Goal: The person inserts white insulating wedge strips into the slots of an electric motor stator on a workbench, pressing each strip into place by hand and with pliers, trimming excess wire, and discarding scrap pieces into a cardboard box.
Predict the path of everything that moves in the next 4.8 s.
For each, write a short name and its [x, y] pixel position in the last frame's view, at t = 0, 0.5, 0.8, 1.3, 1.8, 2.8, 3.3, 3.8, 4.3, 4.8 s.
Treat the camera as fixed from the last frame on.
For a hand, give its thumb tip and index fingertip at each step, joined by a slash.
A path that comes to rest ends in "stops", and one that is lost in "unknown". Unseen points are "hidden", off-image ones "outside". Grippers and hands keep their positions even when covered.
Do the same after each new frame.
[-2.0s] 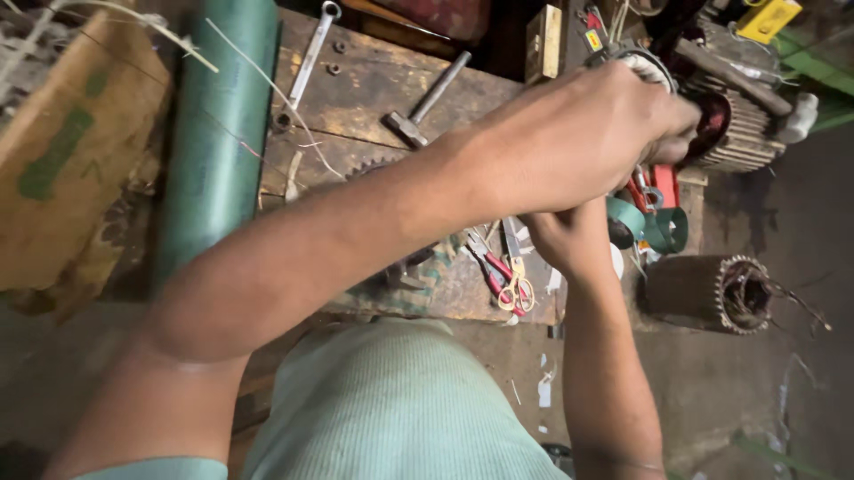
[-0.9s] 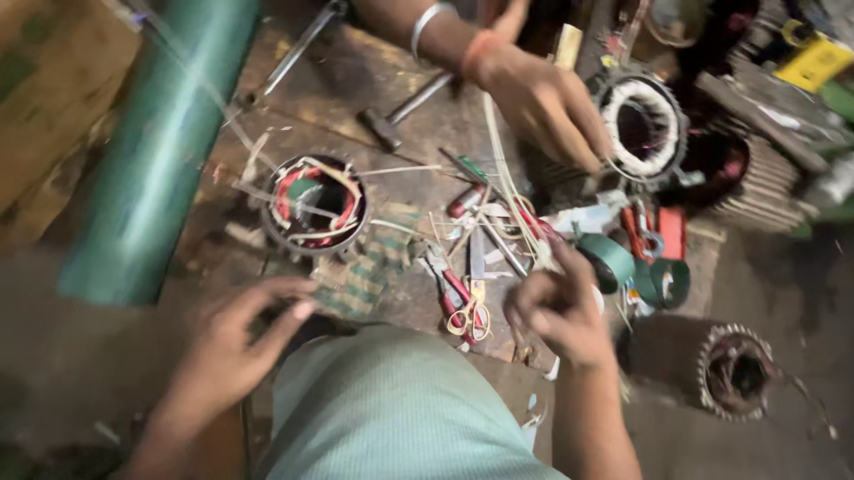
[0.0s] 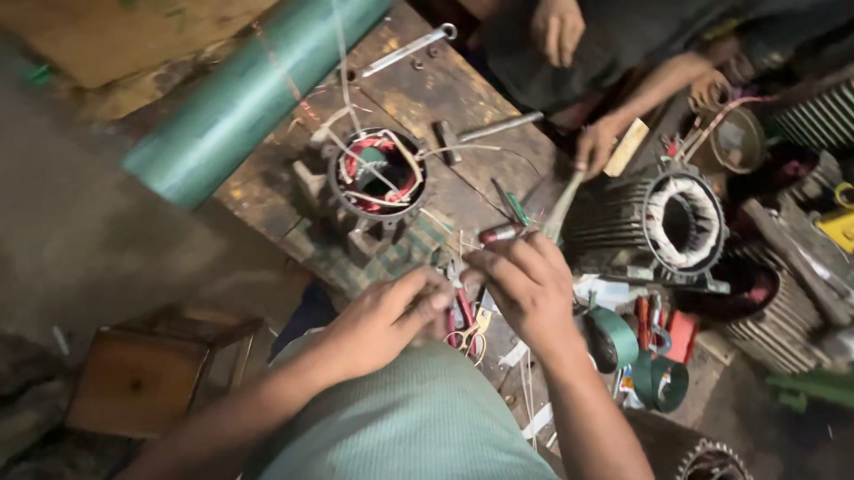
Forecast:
sleeved copper lead wire: [451, 247] [446, 244] [458, 235] [437, 231] [437, 233] [433, 229] [431, 234] [424, 234] [427, 236] [421, 241]
left hand: [439, 298]/[441, 298] [418, 270]/[412, 260] [436, 257]/[441, 266] [433, 236]/[452, 237] [424, 229]/[439, 237] [455, 173]/[449, 151] [435, 186]/[433, 151] [431, 187]/[423, 164] [404, 161]/[408, 131] [244, 228]/[258, 214]
right hand: [475, 281]/[472, 254] [467, 248]/[467, 231] [482, 192]/[480, 178] [466, 177]/[456, 165] [450, 195]/[413, 171] [462, 246]/[449, 252] [516, 300]/[497, 306] [528, 326]/[508, 332] [522, 368]/[537, 338] [524, 217]/[533, 209]

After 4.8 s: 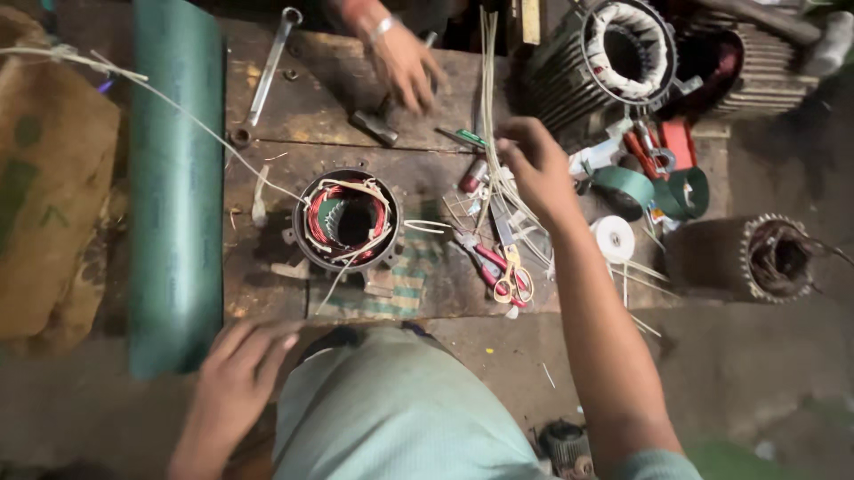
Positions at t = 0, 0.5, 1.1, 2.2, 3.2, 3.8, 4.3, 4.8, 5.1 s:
black electrical tape roll: hidden [409, 171] [552, 263] [503, 294] [437, 234] [439, 202] [431, 197] [435, 196] [435, 227]
left hand: [287, 338]/[287, 319] [149, 378]/[140, 367] [487, 346]/[504, 315] [460, 251]/[454, 232] [419, 225]/[416, 211] [426, 216]/[412, 205] [414, 223]/[417, 199] [421, 219]/[412, 207] [418, 217]/[410, 204]
right hand: [499, 145]/[502, 131] [419, 194]/[418, 172] [559, 291]/[564, 283] [509, 321]/[514, 315] [437, 250]/[443, 249] [442, 239]/[457, 236] [432, 228]/[449, 209] [429, 227]/[438, 201] [436, 236]/[445, 241]

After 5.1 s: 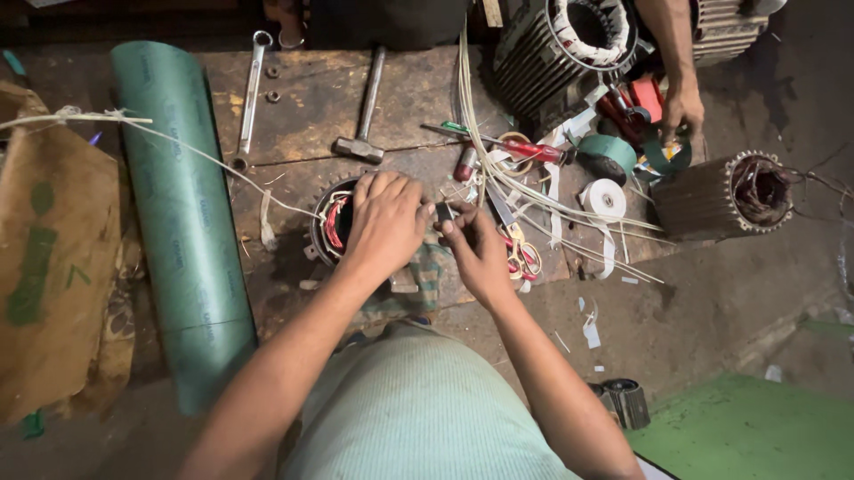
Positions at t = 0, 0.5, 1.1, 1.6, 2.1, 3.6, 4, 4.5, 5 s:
black electrical tape roll: [444, 216] [451, 218] [482, 275] [561, 258] [471, 262] [448, 224] [448, 197] stops
left hand: [429, 209]/[419, 199] [443, 200]/[432, 196] [438, 204]/[433, 204] [435, 217]/[433, 211] [425, 225]/[426, 218] [429, 217]/[430, 202] stops
right hand: [447, 224]/[456, 227] [444, 226]/[436, 210] [485, 253]/[459, 281] [603, 247]/[575, 232] [496, 264]/[470, 253] [453, 252]/[451, 228] [445, 219]/[472, 199] [438, 231]/[449, 204] [444, 218]/[471, 216]

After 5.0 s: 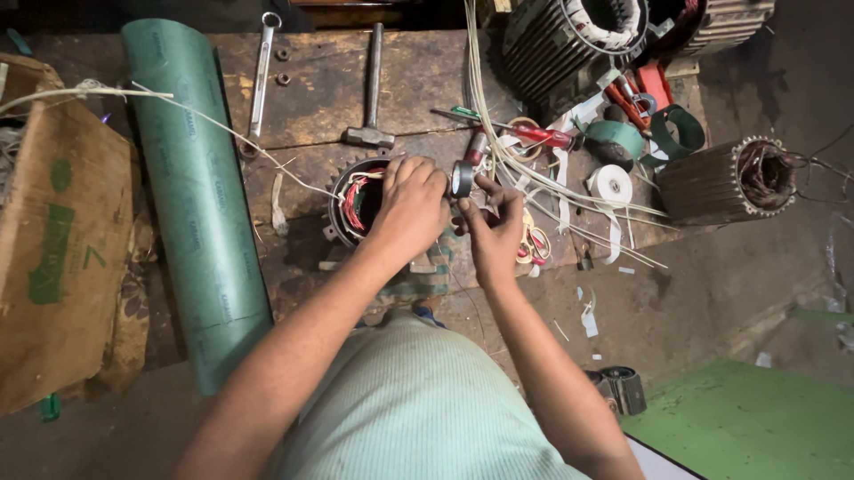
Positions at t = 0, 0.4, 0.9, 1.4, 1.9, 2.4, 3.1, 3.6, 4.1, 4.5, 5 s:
black electrical tape roll: [462, 179] [462, 182] [463, 207] [452, 218] [533, 269] [474, 214] [474, 221] stops
long white insulating sleeve: hidden hidden hidden hidden hidden hidden hidden hidden [556, 182] [558, 181] [583, 142]
left hand: [442, 204]/[441, 184] [444, 207]/[440, 186] [458, 194]/[450, 183] [457, 190]/[447, 189] [462, 186]/[452, 184] [454, 183]/[450, 170] [403, 244]/[381, 223] [384, 300]/[378, 304] [415, 320]/[406, 320] [460, 306]/[454, 306] [509, 295]/[501, 288]
right hand: [461, 200]/[487, 197] [445, 211]/[454, 174] [459, 214]/[469, 190] [461, 229]/[457, 216] [547, 272]/[527, 275] [492, 225]/[486, 204] [477, 182]/[470, 159] [613, 163]/[609, 159] [588, 206]/[591, 194] [607, 183]/[609, 172] [603, 191]/[604, 185]

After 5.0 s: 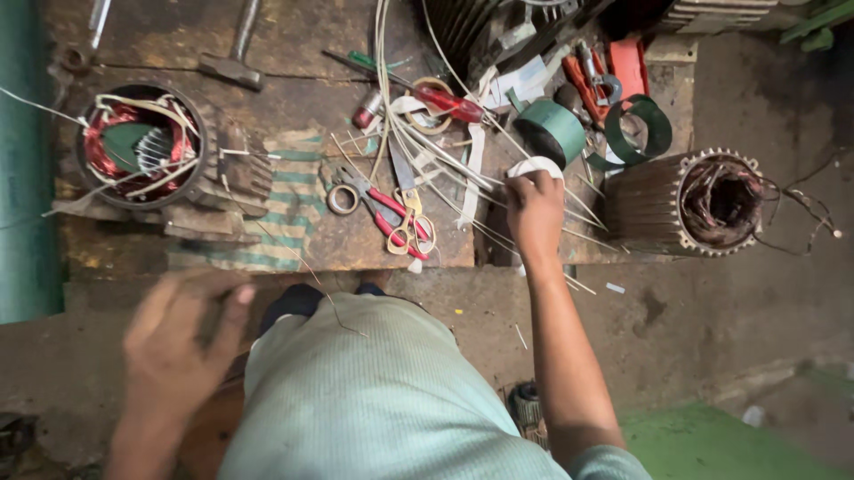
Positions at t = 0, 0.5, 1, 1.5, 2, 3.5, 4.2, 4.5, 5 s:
long white insulating sleeve: [491, 120] [543, 53] [397, 82] [437, 90] [426, 42] stops
short white insulating sleeve: hidden hidden hidden hidden hidden [196, 89] [273, 337] [460, 241] [552, 187]
left hand: [248, 290]/[234, 278] [380, 241]/[375, 228] [299, 292]/[283, 280] [107, 240]/[68, 201] [86, 141]/[110, 135] [167, 114]/[174, 91] unknown
right hand: [507, 187]/[509, 180] [513, 146]/[506, 136] [407, 258]/[392, 244] [485, 163]/[487, 154] [382, 172]/[380, 148] [213, 97]/[221, 86] [281, 339]/[285, 310] [419, 270]/[419, 253] [508, 198]/[513, 182]

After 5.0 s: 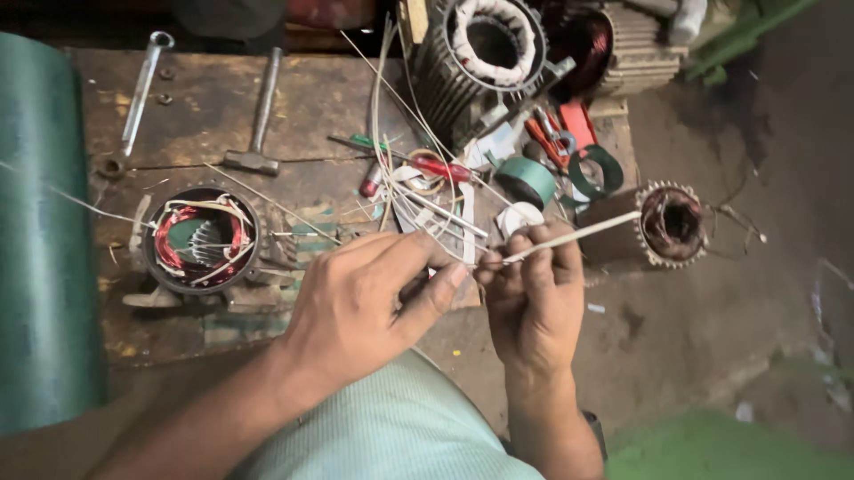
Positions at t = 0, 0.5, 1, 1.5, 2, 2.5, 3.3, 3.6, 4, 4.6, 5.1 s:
short white insulating sleeve: [571, 237] [618, 221] [543, 207] [466, 112] [475, 207] [383, 200] [344, 170] [351, 180] [281, 200] hidden hidden
left hand: [457, 281]/[434, 271] [464, 276]/[433, 272] [371, 244]/[371, 212] [346, 252]/[347, 225] [363, 241]/[361, 208] [302, 235]/[307, 210] [247, 222]/[245, 210] [255, 236]/[262, 211] [259, 236]/[270, 220] [224, 214]/[176, 123] [209, 138]/[205, 67]
right hand: [541, 249]/[539, 236] [575, 240]/[573, 226] [484, 214]/[487, 204] [432, 168]/[432, 159] [405, 224]/[410, 216] [342, 215]/[342, 201] [304, 198]/[304, 193] [302, 198]/[327, 220] [266, 205]/[256, 184] [286, 207]/[270, 186] [261, 232]/[255, 195]

